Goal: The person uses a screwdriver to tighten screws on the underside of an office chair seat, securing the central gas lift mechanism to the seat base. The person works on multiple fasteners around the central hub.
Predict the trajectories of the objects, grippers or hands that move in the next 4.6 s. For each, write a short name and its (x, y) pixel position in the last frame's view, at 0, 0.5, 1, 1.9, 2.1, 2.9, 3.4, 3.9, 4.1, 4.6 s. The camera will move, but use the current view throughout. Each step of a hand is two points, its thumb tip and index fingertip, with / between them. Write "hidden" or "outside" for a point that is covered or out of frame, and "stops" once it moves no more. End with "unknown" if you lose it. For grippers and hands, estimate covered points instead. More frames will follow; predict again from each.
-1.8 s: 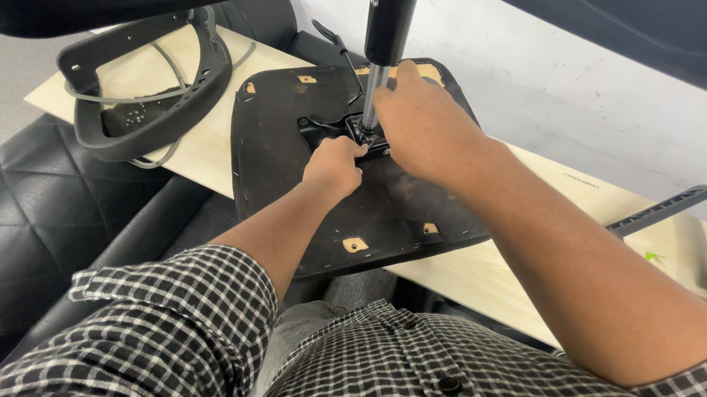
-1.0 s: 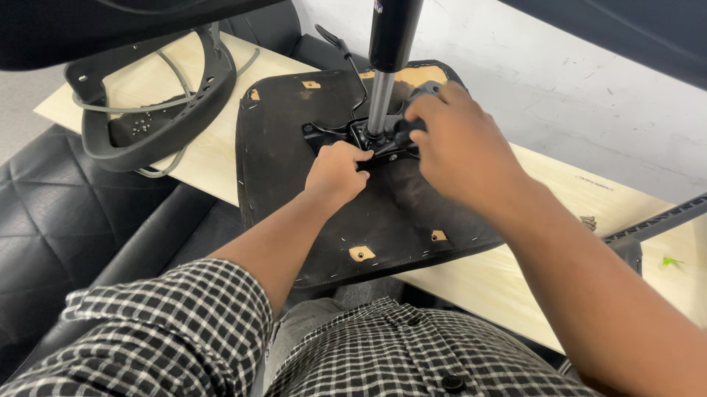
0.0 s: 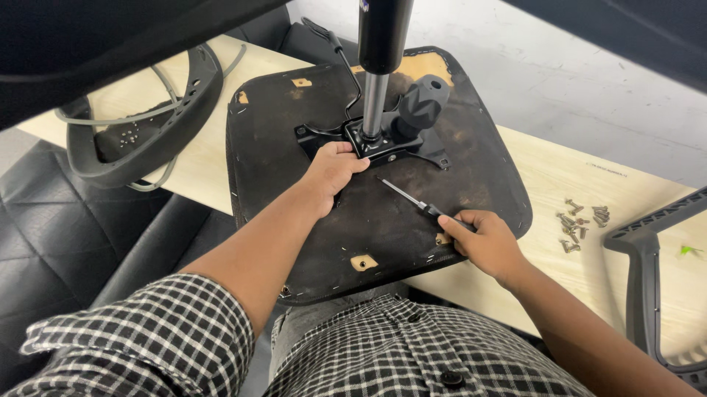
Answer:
black-handled screwdriver: (429, 210) (410, 218) (377, 193) (358, 191) (355, 187) (340, 189) (344, 156) (341, 161) (336, 172) (343, 158)
chair gas lift mechanism with base: (370, 136) (363, 136) (363, 136) (363, 136) (364, 136) (350, 139) (353, 130) (349, 132) (346, 140) (346, 130)
left hand: (367, 161)/(359, 151) (361, 198)/(351, 168) (364, 199)/(344, 209) (339, 205)/(327, 206) (326, 203)/(323, 203) (315, 202)/(299, 206) (328, 180)/(326, 200) (334, 180)/(331, 199) (336, 180)/(336, 207) (335, 184)/(333, 206)
right hand: (441, 219)/(447, 242) (427, 231)/(435, 244) (416, 180)/(420, 163) (413, 191)/(413, 156) (412, 199)/(412, 160) (397, 211)/(398, 186) (410, 128)/(407, 112) (399, 130)/(392, 119) (396, 134)/(389, 125) (372, 145)/(397, 115)

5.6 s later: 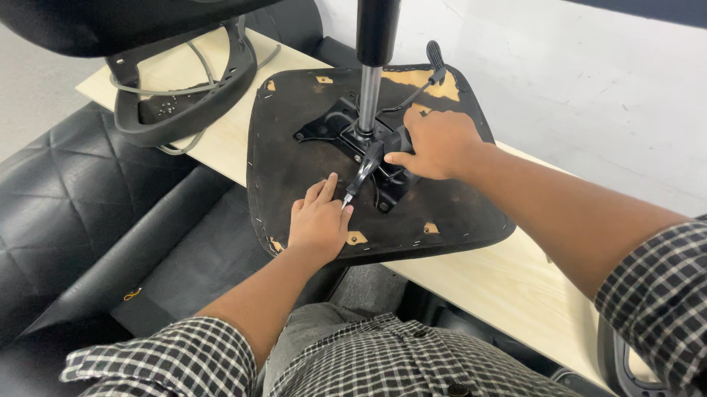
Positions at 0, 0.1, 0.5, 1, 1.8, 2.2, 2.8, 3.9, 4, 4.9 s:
black-handled screwdriver: (360, 180) (358, 181) (355, 184) (356, 188) (361, 168) (401, 192) (406, 198) (394, 211) (398, 211) (387, 206)
left hand: (350, 212)/(339, 218) (350, 212)/(340, 218) (350, 216)/(337, 222) (351, 219)/(345, 234) (356, 192)/(354, 223) (380, 214)/(367, 229) (368, 208)/(357, 186) (387, 192)/(386, 206) (387, 193)/(387, 207) (382, 184)/(382, 200)
right hand: (390, 162)/(423, 134) (387, 163)/(421, 135) (375, 166)/(414, 143) (386, 175)/(408, 143) (399, 157)/(412, 129) (422, 169)/(420, 159) (425, 221)/(420, 199) (394, 218)/(413, 206) (387, 225)/(408, 203) (389, 218)/(399, 222)

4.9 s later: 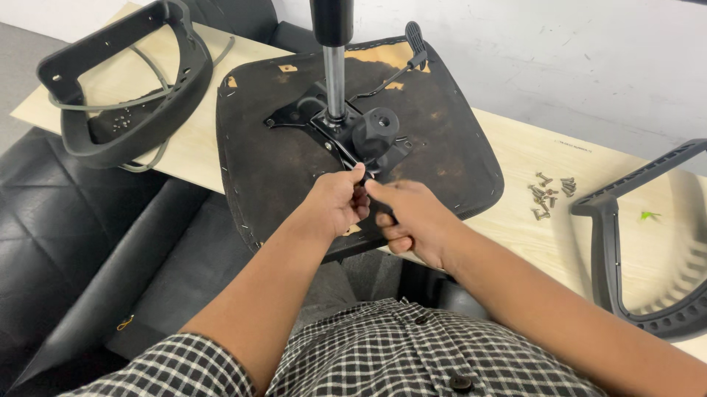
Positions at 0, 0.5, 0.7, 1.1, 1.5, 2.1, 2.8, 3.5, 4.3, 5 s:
black-handled screwdriver: (369, 185) (381, 188) (377, 193) (371, 188) (372, 184) (383, 191) (372, 185) (378, 176) (380, 194) (383, 194)
left hand: (361, 165)/(363, 181) (373, 166)/(365, 182) (374, 171)/(371, 184) (364, 161)/(367, 179) (374, 174)/(368, 181) (383, 166)/(367, 186) (372, 160)/(362, 178) (368, 154)/(369, 172) (372, 166)/(363, 192) (375, 164)/(367, 200)
right hand: (371, 197)/(382, 199) (374, 187)/(382, 191) (367, 210)/(380, 183) (374, 187)/(375, 199) (373, 190)/(383, 196) (385, 188)/(389, 196) (375, 178)/(383, 186) (361, 174)/(383, 169) (380, 179)/(391, 208) (381, 210)/(400, 193)

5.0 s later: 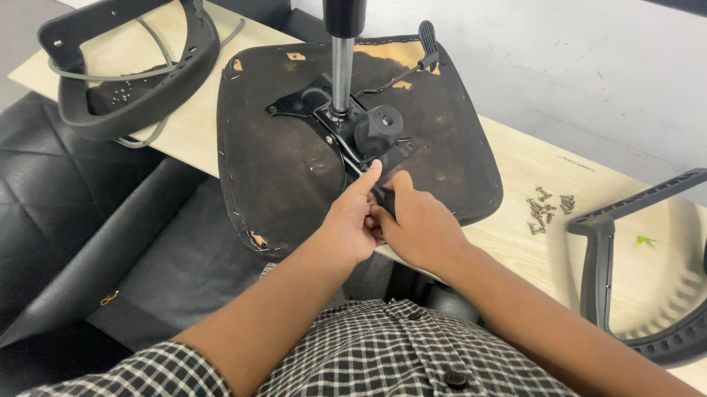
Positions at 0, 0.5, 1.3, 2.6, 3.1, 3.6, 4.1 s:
left hand: (374, 163)/(363, 198) (373, 173)/(380, 189) (366, 160)/(381, 185) (378, 157)/(382, 186) (377, 166)/(375, 187) (370, 142)/(366, 191) (389, 169)/(376, 197)
right hand: (376, 208)/(396, 193) (372, 210)/(389, 204) (388, 202)/(392, 202) (378, 217)/(387, 187) (385, 219)/(383, 181) (379, 190)/(387, 192) (396, 222)/(402, 188)

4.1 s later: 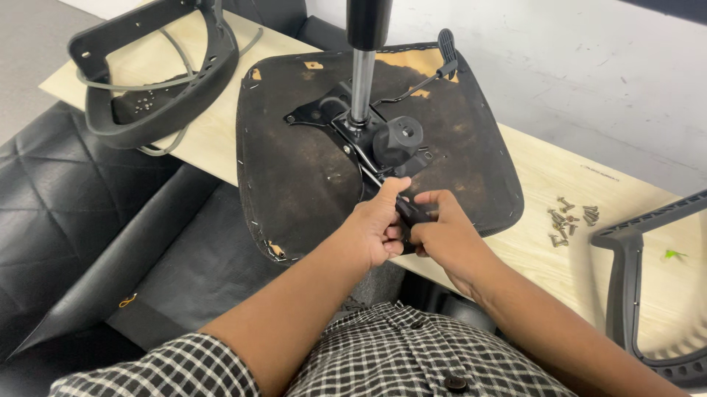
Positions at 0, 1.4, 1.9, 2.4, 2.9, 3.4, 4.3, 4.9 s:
black-handled screwdriver: (402, 205) (401, 205) (399, 198) (390, 181) (404, 171) (418, 149) (399, 152) (391, 186)
left hand: (404, 179)/(390, 208) (399, 179)/(387, 204) (403, 166)/(381, 199) (387, 168)/(393, 183) (388, 163)/(389, 183) (387, 179)/(386, 176) (388, 169)/(392, 174) (367, 155)/(368, 160)
right hand: (410, 234)/(417, 199) (410, 229)/(412, 197) (402, 214)/(406, 188) (402, 214)/(396, 199) (420, 171)/(423, 159) (429, 132)/(436, 120) (400, 171)/(412, 159) (402, 205)/(412, 201)

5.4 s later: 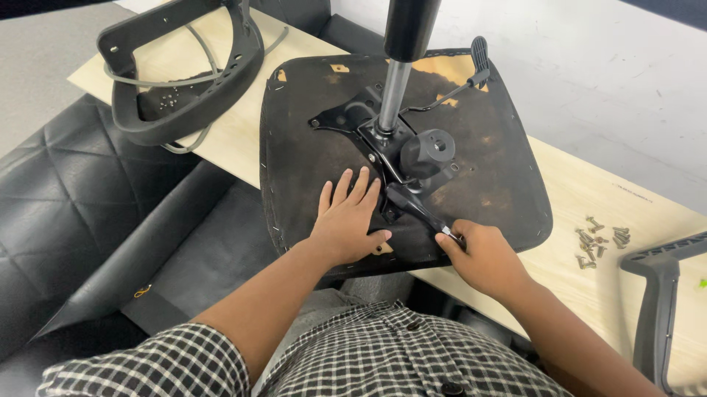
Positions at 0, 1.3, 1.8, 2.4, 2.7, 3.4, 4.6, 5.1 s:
black-handled screwdriver: (426, 216) (424, 206) (418, 206) (415, 207) (415, 208) (414, 212) (433, 209) (458, 188)
left hand: (385, 238)/(374, 181) (383, 255)/(381, 206) (385, 254)/(381, 209) (389, 254)/(384, 211) (390, 254)/(385, 211) (389, 252)/(384, 209) (433, 205)/(424, 190) (391, 256)/(388, 213)
right hand: (440, 238)/(455, 246) (448, 231)/(450, 233) (443, 231)/(444, 229) (441, 227)/(445, 225) (444, 228)/(449, 228) (442, 233)/(445, 234) (421, 227)/(428, 221) (435, 202)/(449, 186)

